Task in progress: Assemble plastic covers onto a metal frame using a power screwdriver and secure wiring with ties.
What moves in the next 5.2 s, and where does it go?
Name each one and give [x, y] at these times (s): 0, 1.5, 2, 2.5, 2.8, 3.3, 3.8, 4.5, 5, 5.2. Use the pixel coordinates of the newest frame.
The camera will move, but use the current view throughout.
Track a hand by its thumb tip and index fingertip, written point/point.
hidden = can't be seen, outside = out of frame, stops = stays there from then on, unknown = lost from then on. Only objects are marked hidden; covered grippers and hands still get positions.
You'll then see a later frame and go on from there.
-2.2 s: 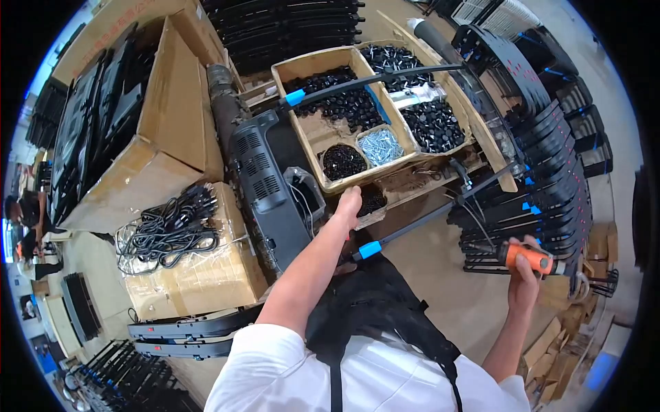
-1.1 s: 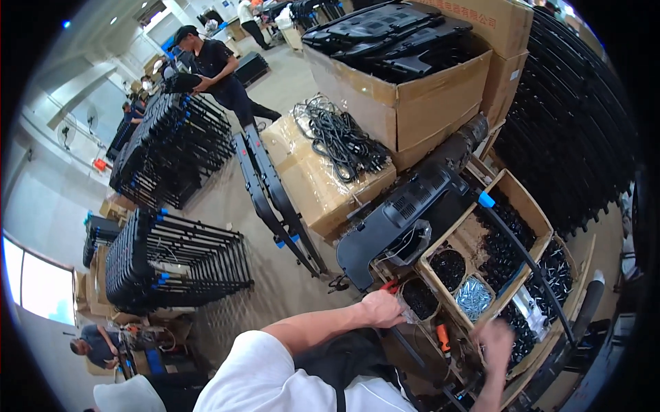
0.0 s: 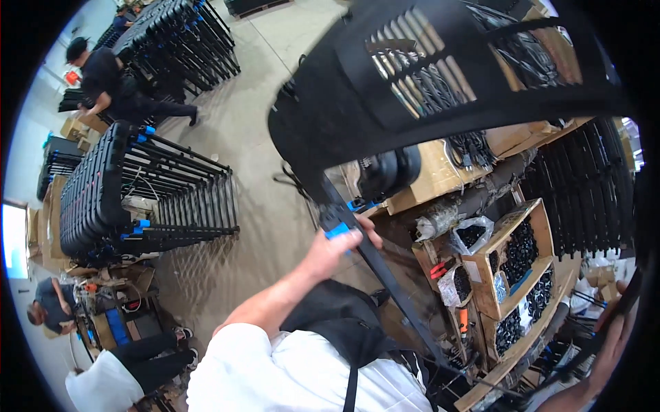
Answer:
black metal frame with blue tape: hidden hidden outside outside outside outside [566, 330] [542, 288] [534, 297] [545, 311]
black pneumatic drill with hose: [471, 363] [471, 363] [471, 363] [471, 363] [471, 363] [471, 363] [471, 363] [471, 363] [459, 355] [464, 356]
left hand: [359, 236]/[369, 224] [287, 207]/[289, 206] [368, 257]/[364, 259] outside outside outside [457, 230]/[448, 234] [430, 196]/[424, 183] [477, 217]/[479, 206] [519, 306]/[519, 304]

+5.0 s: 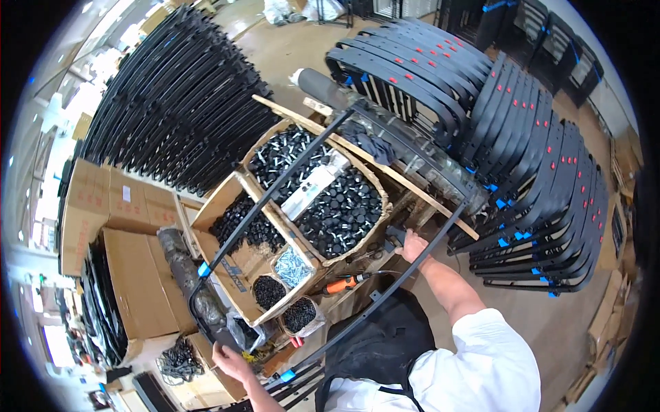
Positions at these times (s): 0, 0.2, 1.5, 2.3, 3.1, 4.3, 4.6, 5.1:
black metal frame with blue tape: [284, 180] [253, 208] stops
black pneumatic drill with hose: [397, 237] [396, 230] [488, 183] [490, 196] [371, 87] [343, 85] [341, 79] [266, 154]
left hand: [224, 348]/[216, 345] [277, 270]/[278, 264] [496, 174]/[496, 175] [499, 182]/[499, 182] [367, 69]/[373, 75] [336, 66]/[343, 70] [338, 61]/[344, 64] [250, 139]/[258, 139]
right hand: [396, 250]/[407, 236] [407, 238]/[410, 231] [490, 203]/[496, 203] [487, 218]/[492, 218] [372, 101]/[386, 108] [347, 95]/[354, 98] [350, 93]/[351, 95] [266, 169]/[281, 165]

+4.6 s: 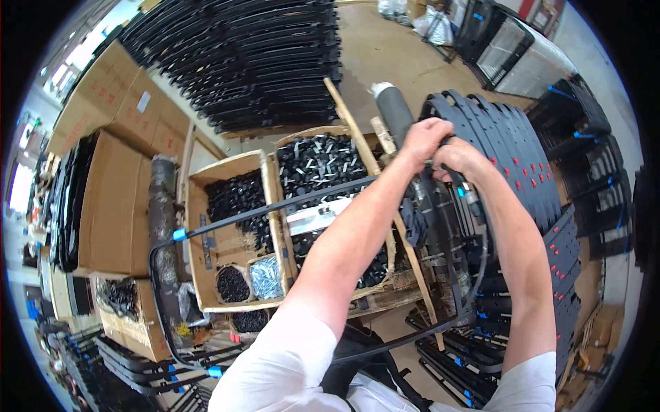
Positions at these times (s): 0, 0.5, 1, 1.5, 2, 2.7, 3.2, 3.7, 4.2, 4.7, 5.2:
black pneumatic drill with hose: [443, 144] [317, 175] [272, 177] [276, 180] [275, 200] [323, 388] [320, 383] [317, 378] [330, 378] [249, 339] [212, 278]
left hand: [455, 127]/[457, 134] [319, 151]/[327, 157] [268, 157]/[278, 161] [272, 161]/[280, 165] [270, 182]/[280, 184] [328, 384]/[334, 380] [321, 380]/[326, 376] [320, 372]/[325, 368] [330, 380]/[335, 377] [235, 320]/[247, 319] [204, 264]/[212, 270]
right hand: [443, 167]/[442, 168] [316, 195]/[332, 197] [273, 198]/[287, 205] [277, 202]/[285, 207] [279, 226]/[299, 222] [320, 398]/[339, 398] [319, 393]/[337, 378] [318, 390]/[331, 386] [333, 389]/[342, 373] [254, 363]/[255, 334] [219, 294]/[210, 267]

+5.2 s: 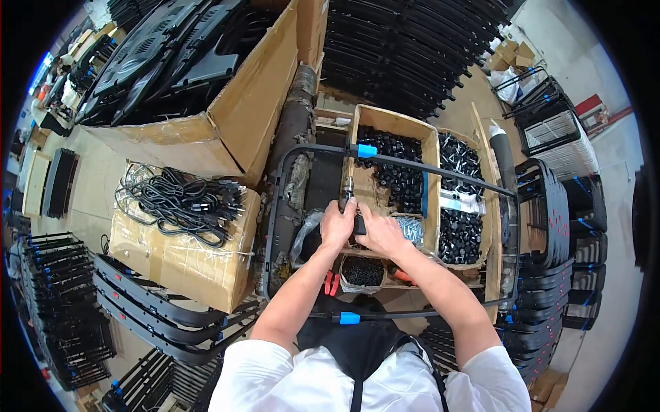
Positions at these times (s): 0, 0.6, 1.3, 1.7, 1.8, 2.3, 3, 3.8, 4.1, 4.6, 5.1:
black pneumatic drill with hose: [355, 218] [351, 213] [349, 205] [348, 204] [347, 204] [347, 207] [360, 210] [361, 206] [360, 204] [361, 208] [366, 232]
left hand: [354, 200]/[343, 210] [349, 194]/[337, 204] [350, 191]/[333, 194] [351, 189]/[332, 192] [351, 190]/[329, 192] [353, 194]/[332, 198] [364, 199]/[344, 199] [364, 193]/[344, 191] [365, 192]/[345, 191] [366, 196]/[346, 194] [373, 221]/[351, 219]
right hand: [361, 238]/[364, 206] [357, 231]/[363, 202] [351, 227]/[361, 192] [350, 225]/[355, 201] [350, 226]/[354, 204] [351, 229]/[354, 208] [367, 231]/[373, 208] [366, 226]/[374, 193] [365, 224]/[368, 202] [366, 229]/[369, 207] [372, 258]/[376, 233]

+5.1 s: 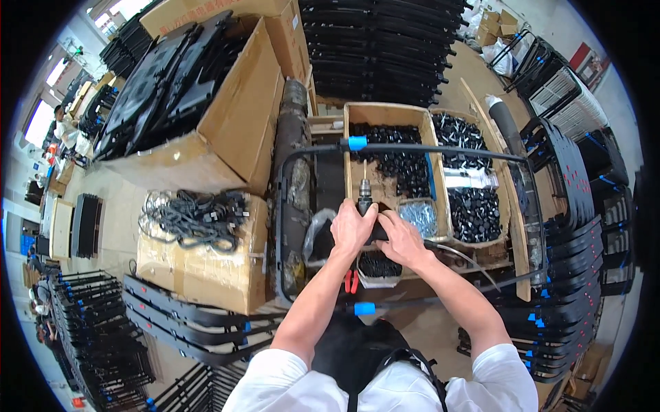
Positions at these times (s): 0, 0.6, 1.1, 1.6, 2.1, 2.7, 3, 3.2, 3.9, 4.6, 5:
black pneumatic drill with hose: [370, 218] [367, 362] [353, 356] [352, 350] [352, 349] [356, 356] [367, 353] [365, 352] [366, 350] stops
left hand: [375, 206]/[354, 209] [361, 340]/[359, 342] [350, 329]/[346, 333] [352, 323]/[346, 326] [352, 323]/[346, 324] [355, 329]/[351, 334] [366, 328]/[360, 334] [364, 327]/[359, 332] [365, 323]/[359, 325] [366, 316]/[358, 316] [367, 322]/[360, 322]
right hand: [381, 244]/[380, 217] [376, 367]/[373, 343] [362, 358]/[363, 332] [364, 355]/[366, 323] [361, 354]/[359, 335] [366, 361]/[365, 344] [374, 359]/[376, 339] [374, 358]/[377, 337] [372, 355]/[379, 328] [375, 349]/[376, 328] [378, 353]/[375, 338]

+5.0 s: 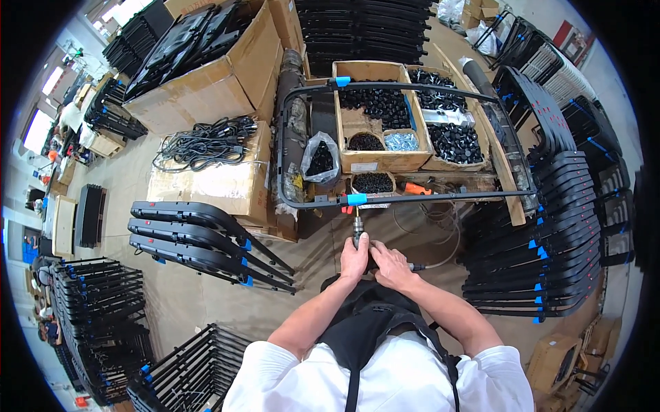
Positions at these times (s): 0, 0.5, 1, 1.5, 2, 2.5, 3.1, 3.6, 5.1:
black pneumatic drill with hose: [364, 247] [362, 256] [462, 218] [483, 194] [508, 168] stops
black threaded knob foot: hidden hidden hidden hidden hidden [450, 162] [488, 97] stops
black threaded knob foot: hidden hidden hidden hidden hidden [477, 152] [517, 177] [523, 187] [529, 195]
left hand: [364, 234]/[359, 242] [362, 250]/[360, 258] [441, 182]/[440, 182] [447, 169]/[440, 163] [444, 168]/[437, 163] [449, 164]/[449, 162] [490, 97]/[487, 95] [490, 98]/[490, 95] [491, 100]/[491, 100]
right hand: [379, 269]/[374, 252] [381, 280]/[376, 265] [458, 238]/[466, 221] [476, 210]/[481, 196] [473, 158]/[472, 156] [478, 157]/[478, 151] [516, 179]/[516, 175] [522, 189]/[522, 185] [528, 197]/[531, 195]

